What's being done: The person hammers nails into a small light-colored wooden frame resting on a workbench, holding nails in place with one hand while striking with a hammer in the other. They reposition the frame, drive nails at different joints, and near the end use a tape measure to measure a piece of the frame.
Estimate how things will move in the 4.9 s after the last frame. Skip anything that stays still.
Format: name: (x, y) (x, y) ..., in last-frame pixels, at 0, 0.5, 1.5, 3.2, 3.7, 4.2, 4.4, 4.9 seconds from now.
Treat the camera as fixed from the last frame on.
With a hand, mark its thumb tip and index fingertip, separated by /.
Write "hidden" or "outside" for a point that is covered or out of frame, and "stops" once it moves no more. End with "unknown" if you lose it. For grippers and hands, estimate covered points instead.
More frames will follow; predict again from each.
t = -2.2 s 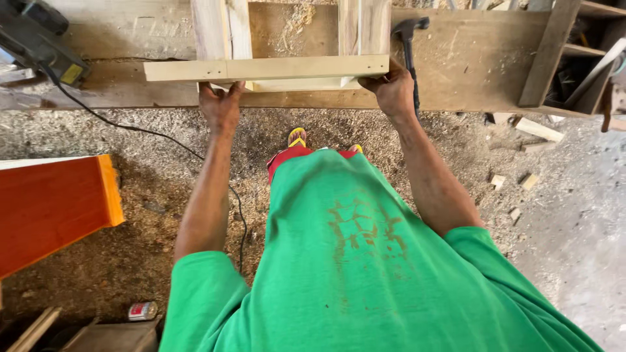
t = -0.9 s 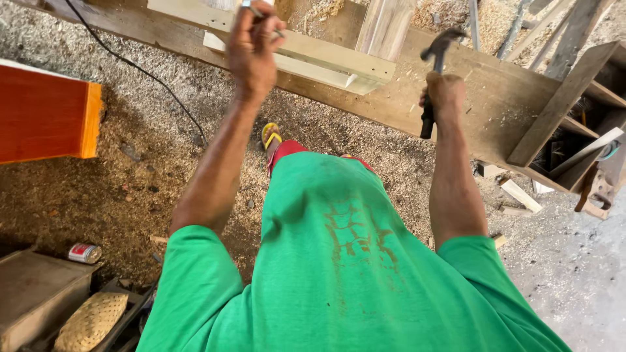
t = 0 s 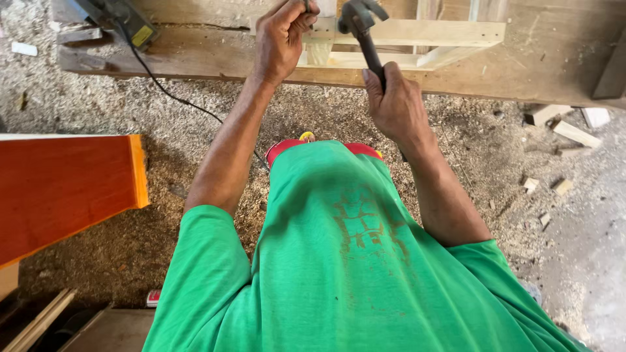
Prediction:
black claw hammer: (377, 68) (409, 61) (371, 44) (420, 62) (399, 44) (387, 56) (497, 95) (403, 49)
thin metal nail punch: (308, 12) (319, 14) (330, 7) hidden hidden (337, 6) stops
left hand: (311, 11)/(317, 11) (321, 13)/(327, 7) (324, 12)/outside (329, 9)/(336, 15) (337, 11)/(343, 5) (334, 13)/(339, 8) (339, 13)/(345, 3) (338, 10)/outside
right hand: (366, 70)/(380, 84) (400, 41)/(401, 65) (372, 49)/(387, 67) (413, 45)/(418, 75) (397, 41)/(412, 63) (391, 34)/(406, 53) (526, 33)/(498, 50) (395, 44)/(408, 71)

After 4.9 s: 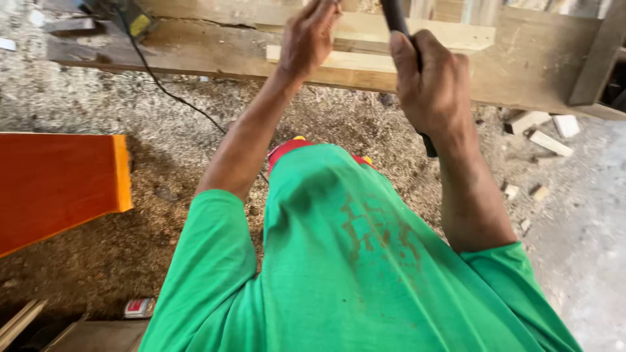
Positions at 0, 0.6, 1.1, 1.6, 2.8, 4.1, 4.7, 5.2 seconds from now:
black claw hammer: (406, 44) (467, 70) (558, 73) (583, 53) outside (587, 67) outside (618, 46)
thin metal nail punch: (337, 5) outside (440, 15) (438, 16) (444, 20) stops
left hand: (336, 13)/(342, 2) outside (442, 23)/(443, 25) (433, 26)/(439, 27) (438, 29)/(443, 27) (444, 21)/(456, 15) (446, 23)/(452, 22) (443, 28)/(445, 28)
right hand: (397, 40)/(409, 68) (467, 57)/(455, 88) (561, 60)/(537, 91) (586, 49)/(566, 81) outside (592, 55)/(566, 87) outside outside/(602, 72)

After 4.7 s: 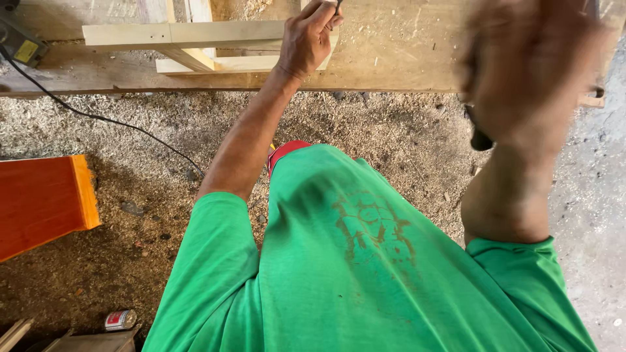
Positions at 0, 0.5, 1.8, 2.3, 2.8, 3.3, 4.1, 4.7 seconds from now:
light wooden frame: (235, 31) (235, 31) (239, 27) (239, 50) (258, 50) (262, 59) (270, 74) (270, 74)
black claw hammer: (474, 68) (437, 25) (416, 61) (393, 68) (414, 70) (427, 32) outside outside
thin metal nail punch: (338, 7) (340, 9) hidden (308, 51) (234, 21) (267, 10) outside outside
left hand: (335, 15)/(339, 13) (338, 19)/(338, 20) outside (304, 59)/(299, 61) (247, 32)/(245, 43) unknown
right hand: (487, 15)/(472, 57) (443, 23)/(439, 53) (413, 53)/(409, 85) (391, 59)/(391, 90) (408, 63)/(405, 89) (419, 26)/(422, 56) outside outside

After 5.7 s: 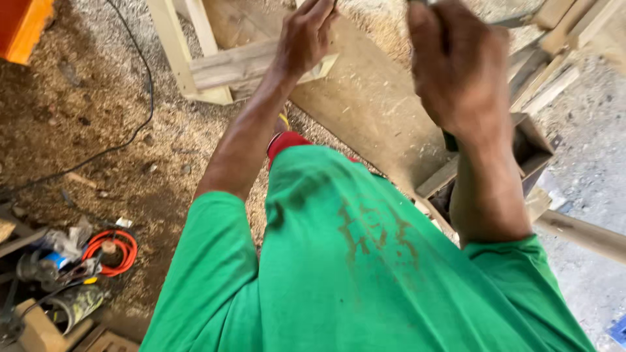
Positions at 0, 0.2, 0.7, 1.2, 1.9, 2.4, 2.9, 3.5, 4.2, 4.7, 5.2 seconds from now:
black claw hammer: (428, 39) (450, 94) (404, 52) (413, 72) (391, 72) (478, 59) (455, 38) (493, 36) (404, 99) (427, 148) (447, 183)
thin metal nail punch: (335, 7) (336, 12) hidden hidden (335, 23) (336, 21) (338, 13) (339, 15) (343, 26) (346, 27) (412, 149)
left hand: (339, 10)/(336, 7) (338, 13)/(336, 8) (335, 8)/(334, 4) (333, 20)/(335, 15) (333, 24)/(341, 9) (333, 24)/(342, 3) (340, 22)/(335, 23) (339, 21)/(337, 17) (333, 27)/(336, 25) (343, 34)/(358, 31) (429, 145)/(422, 147)
right hand: (429, 25)/(431, 54) (464, 4)/(445, 30) (396, 44)/(397, 75) (404, 64)/(404, 96) (382, 64)/(394, 90) (470, 72)/(451, 80) (458, 61)/(452, 81) (425, 55)/(425, 79) (392, 89)/(402, 107) (413, 143)/(417, 152) (425, 182)/(433, 190)

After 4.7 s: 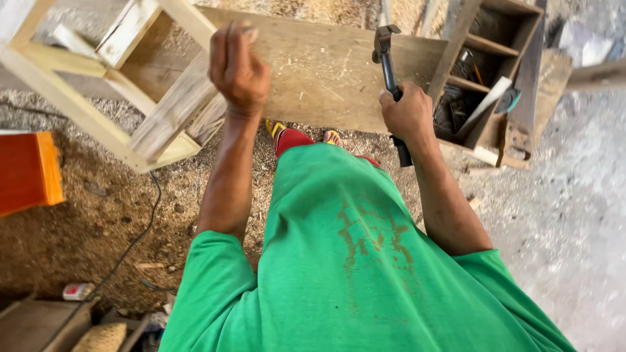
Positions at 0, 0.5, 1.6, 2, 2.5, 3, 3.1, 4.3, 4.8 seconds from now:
black claw hammer: (392, 90) (437, 109) (491, 70) stops
thin metal nail punch: (250, 31) (391, 95) (373, 79) (395, 86) hidden hidden hidden hidden hidden
teal and orange tape measure: (509, 101) (509, 101) (509, 101) (509, 101) (494, 97) (493, 95) (500, 93) (269, 67) (285, 42)
left hand: (253, 38)/(261, 28) (404, 82)/(399, 87) (373, 75)/(369, 65) (398, 84)/(397, 75) (443, 108)/(445, 93) (444, 113)/(445, 101) (439, 113)/(439, 101) (201, 141)/(198, 139) (183, 150)/(179, 148)
right hand: (382, 91)/(393, 97) (419, 119)/(432, 123) (384, 79)/(398, 58) (413, 76)/(423, 62) (476, 104)/(499, 98) (472, 88)/(482, 104) (477, 87)/(490, 101) (280, 79)/(266, 49) (297, 50)/(281, 30)

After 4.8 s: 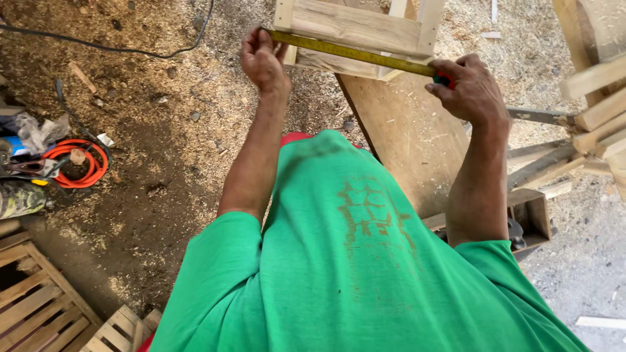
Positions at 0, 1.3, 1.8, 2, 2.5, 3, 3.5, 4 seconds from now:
teal and orange tape measure: (444, 76) (453, 65) (449, 66) (446, 65) (443, 64) (443, 61) (434, 102) (450, 199)
left hand: (265, 36)/(265, 31) (281, 30)/(272, 25) (279, 28)/(272, 25) (275, 27)/(268, 25) (270, 25)/(262, 22) (267, 22)/(259, 20) (335, 64)/(330, 55) (441, 186)/(433, 189)
right hand: (426, 88)/(433, 65) (438, 70)/(440, 59) (433, 72)/(437, 55) (429, 74)/(435, 54) (425, 76)/(433, 52) (424, 75)/(438, 42) (413, 112)/(427, 80) (430, 190)/(452, 186)

